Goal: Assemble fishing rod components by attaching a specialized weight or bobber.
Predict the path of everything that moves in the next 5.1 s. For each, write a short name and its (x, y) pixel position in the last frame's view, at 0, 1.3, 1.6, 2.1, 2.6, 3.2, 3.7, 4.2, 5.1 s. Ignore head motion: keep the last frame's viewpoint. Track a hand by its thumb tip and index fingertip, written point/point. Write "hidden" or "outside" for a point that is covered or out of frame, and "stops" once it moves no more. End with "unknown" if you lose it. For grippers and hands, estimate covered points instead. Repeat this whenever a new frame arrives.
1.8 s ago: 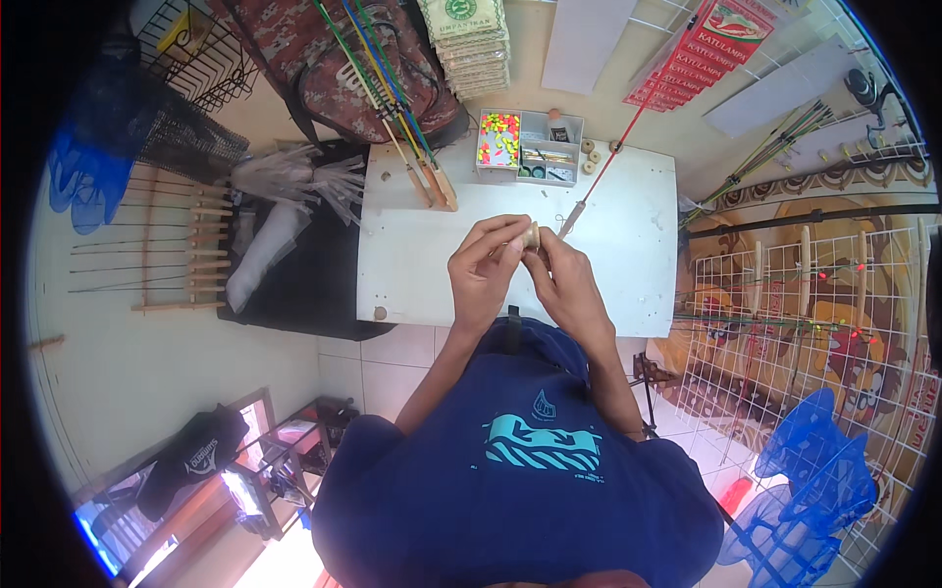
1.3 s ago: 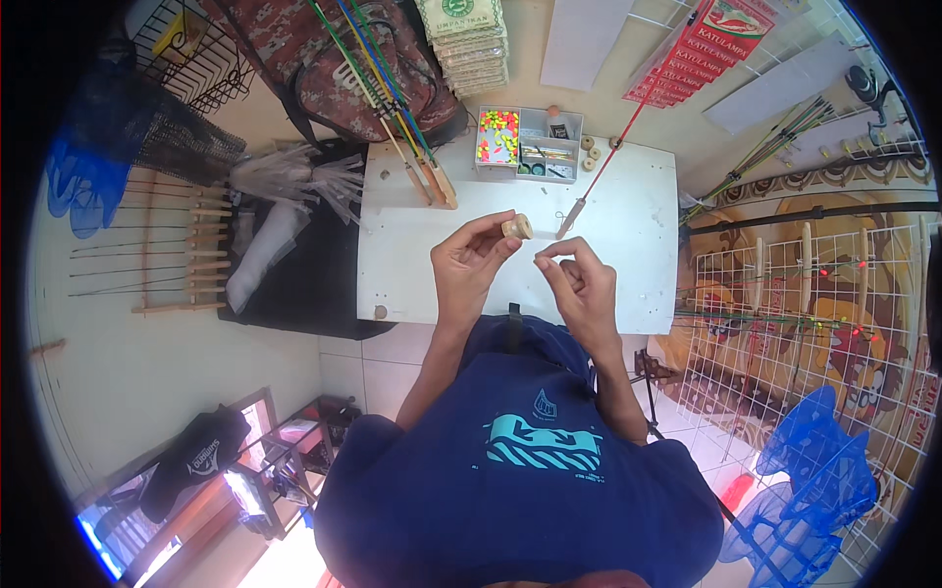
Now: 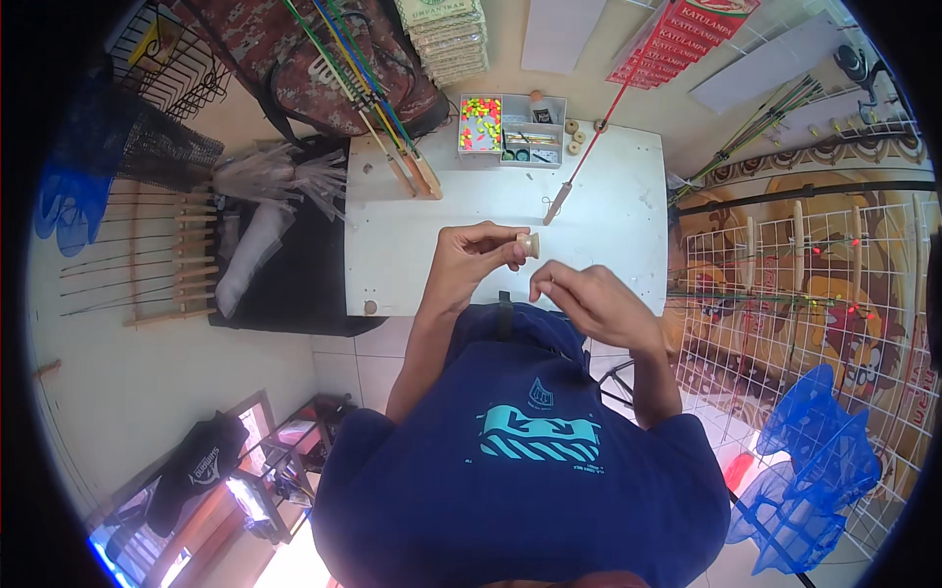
small wooden spool: (528, 244) (520, 255) (533, 293) (507, 232) (355, 181) (297, 204) (489, 204) (496, 209) (541, 270)
left hand: (525, 250)/(528, 231) (517, 256)/(519, 247) (530, 292)/(529, 277) (497, 227)/(502, 221) (336, 189)/(353, 181) (275, 219)/(302, 194) (460, 209)/(482, 200) (478, 214)/(489, 199) (538, 268)/(537, 260)
right hand: (548, 283)/(543, 287) (533, 287)/(531, 287) (540, 263)/(539, 267) (518, 292)/(523, 307) (567, 270)/(573, 295) (614, 230)/(608, 239) (565, 219)/(546, 183) (495, 253)/(489, 228) (557, 224)/(553, 228)

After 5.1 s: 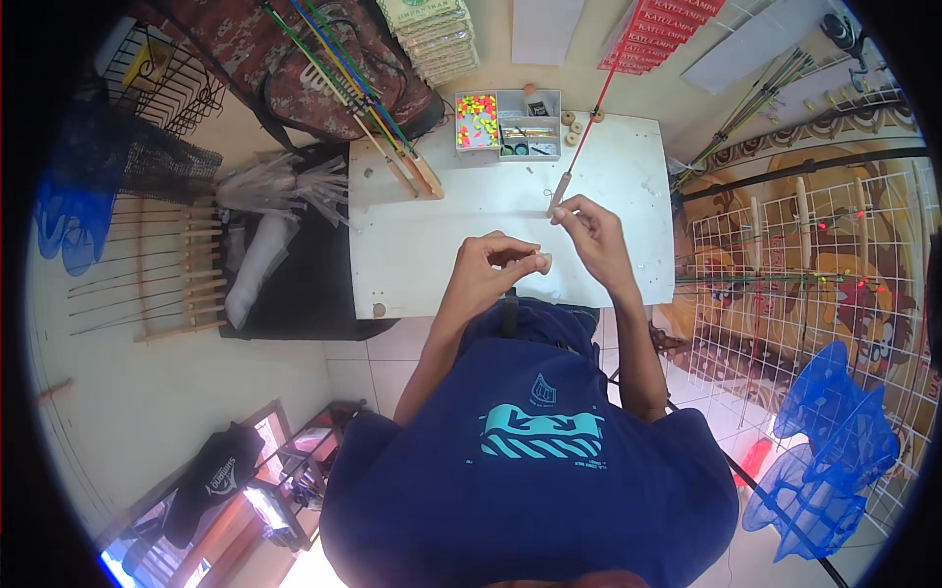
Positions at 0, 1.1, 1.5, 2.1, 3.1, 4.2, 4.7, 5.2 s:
small wooden spool: (543, 263) (540, 270) (542, 273) (532, 271) (525, 247) hidden hidden hidden
red fishing rod with wooden handle: (593, 116) (593, 116) (593, 116) (593, 116) (593, 116) (581, 104) (560, 107) (560, 112)
left hand: (540, 262)/(538, 254) (539, 268)/(538, 262) (535, 265)/(537, 255) (527, 269)/(525, 261) (528, 259)/(519, 236) (482, 267)/(469, 269) (499, 263)/(486, 261) (503, 273)/(494, 270)
right hand: (556, 216)/(552, 220) (557, 251)/(553, 261) (538, 280)/(537, 289) (539, 256)/(539, 262) (556, 218)/(554, 217) (578, 114)/(570, 106) (561, 123)/(568, 104) (499, 242)/(486, 222)

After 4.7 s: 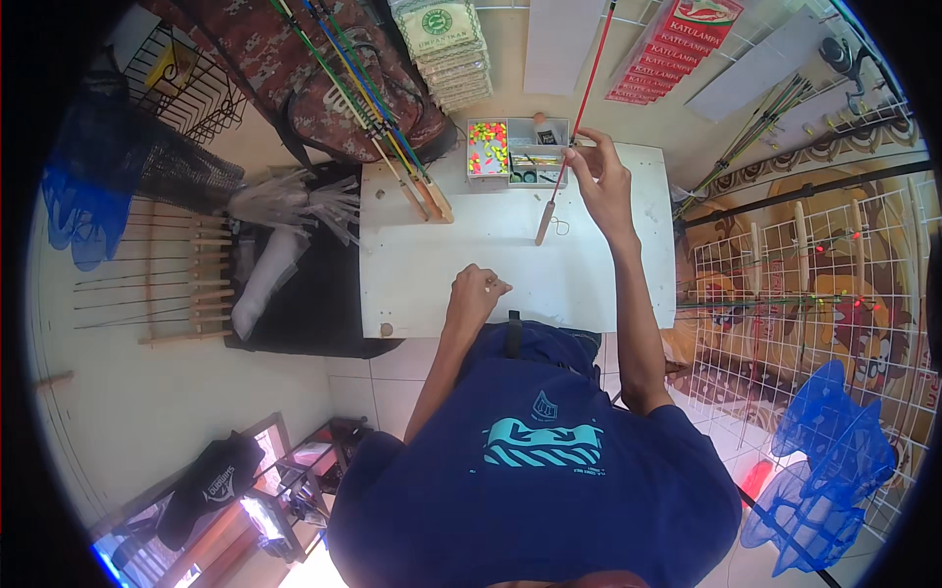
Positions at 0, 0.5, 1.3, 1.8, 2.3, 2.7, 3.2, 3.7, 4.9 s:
small wooden spool: hidden hidden hidden (476, 229) (416, 223) (482, 254) (508, 284) (504, 244) (509, 239)
left hand: (507, 287)/(494, 284) (511, 297)/(502, 293) (501, 284)/(493, 273) (457, 236)/(470, 224) (388, 235)/(415, 222) (470, 258)/(473, 240) (507, 298)/(509, 266) (503, 252)/(498, 233) (511, 244)/(502, 222)
right hand: (572, 153)/(579, 135) (509, 267)/(497, 247) (511, 278)/(509, 273) (508, 270)/(507, 265) (523, 246)/(520, 245) (531, 227)/(529, 227) (538, 198)/(536, 198) (531, 219)/(530, 216) (525, 232)/(529, 223)

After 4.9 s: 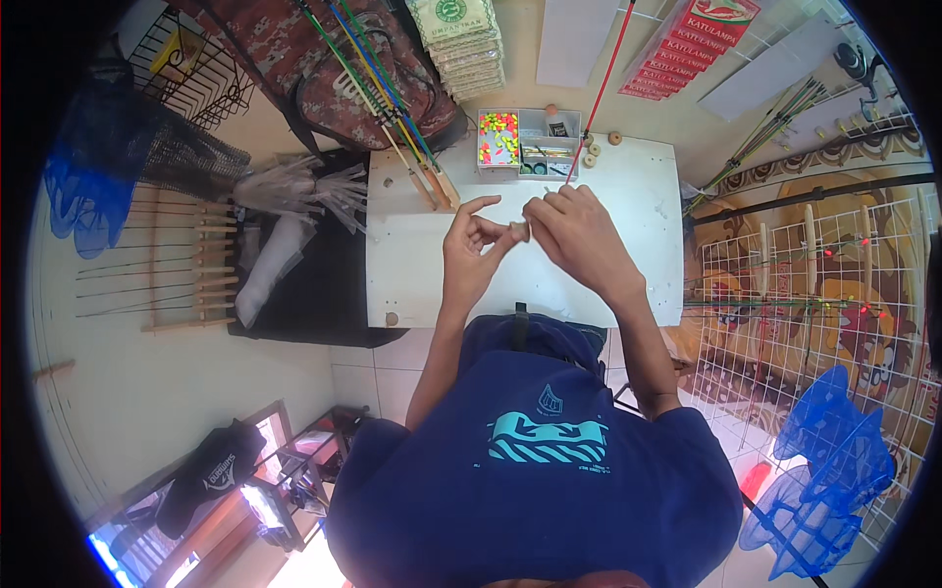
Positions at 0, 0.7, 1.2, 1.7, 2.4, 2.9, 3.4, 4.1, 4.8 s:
small wooden spool: (520, 231) (523, 246) (499, 246) (478, 215) (517, 268) (512, 202) (540, 238) (551, 225) (546, 228)
left hand: (521, 236)/(513, 214) (527, 247)/(519, 235) (503, 247)/(495, 238) (483, 217)/(481, 214) (506, 267)/(508, 240) (503, 200)/(508, 205) (537, 236)/(534, 228) (555, 223)/(547, 219) (550, 217)/(547, 220)
right hand: (536, 224)/(540, 215) (537, 225)/(538, 217) (555, 208)/(559, 202) (555, 211)/(559, 206) (556, 182)/(558, 174) (546, 238)/(547, 233) (549, 216)/(549, 210) (573, 205)/(584, 181) (550, 233)/(557, 220)

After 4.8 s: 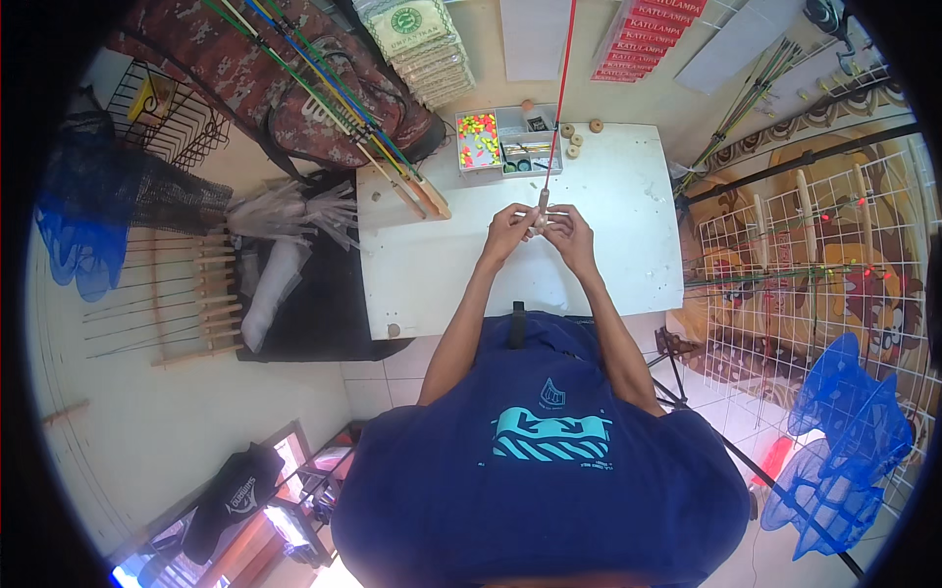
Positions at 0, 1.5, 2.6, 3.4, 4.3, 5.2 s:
right hand: (541, 228)/(547, 214) (567, 224)/(572, 210) (583, 209)/(585, 203) (541, 220)/(550, 192) (550, 213)/(545, 199) (552, 200)/(539, 194)

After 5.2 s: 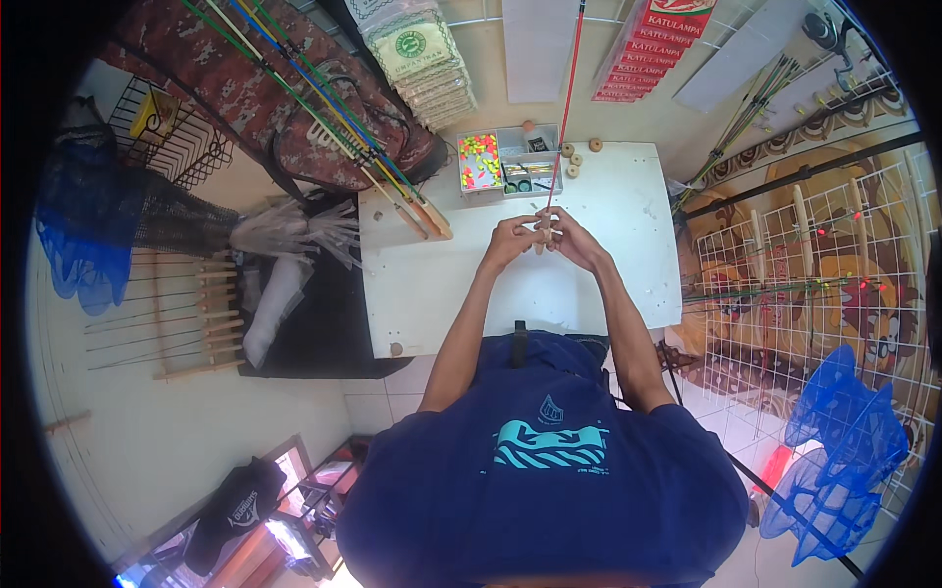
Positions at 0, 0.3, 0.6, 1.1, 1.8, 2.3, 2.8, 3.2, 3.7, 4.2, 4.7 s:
small wooden spool: (542, 235) (540, 235) (542, 237) (543, 239) (545, 235) (541, 233) (540, 233) (541, 232) (539, 236) (545, 249) (596, 307)
red fishing rod with wooden handle: (559, 147) (555, 147) (558, 147) (558, 147) (566, 146) (561, 144) (560, 143) (562, 143) (565, 148) (575, 165) (636, 214)
left hand: (545, 236)/(539, 218) (546, 234)/(534, 212) (546, 235)/(534, 212) (547, 240)/(536, 214) (532, 223)/(538, 215) (538, 242)/(535, 234) (542, 261)/(539, 241) (538, 273)/(541, 256) (563, 199)/(547, 166) (570, 202)/(570, 192) (634, 254)/(636, 243)
right hand: (551, 220)/(538, 215) (557, 225)/(543, 219) (549, 242)/(543, 225) (549, 230)/(543, 227) (548, 228)/(545, 224) (545, 226)/(545, 221) (544, 227)/(545, 221) (546, 229)/(546, 222) (544, 235)/(545, 226) (561, 239)/(558, 232) (609, 276)/(606, 266)

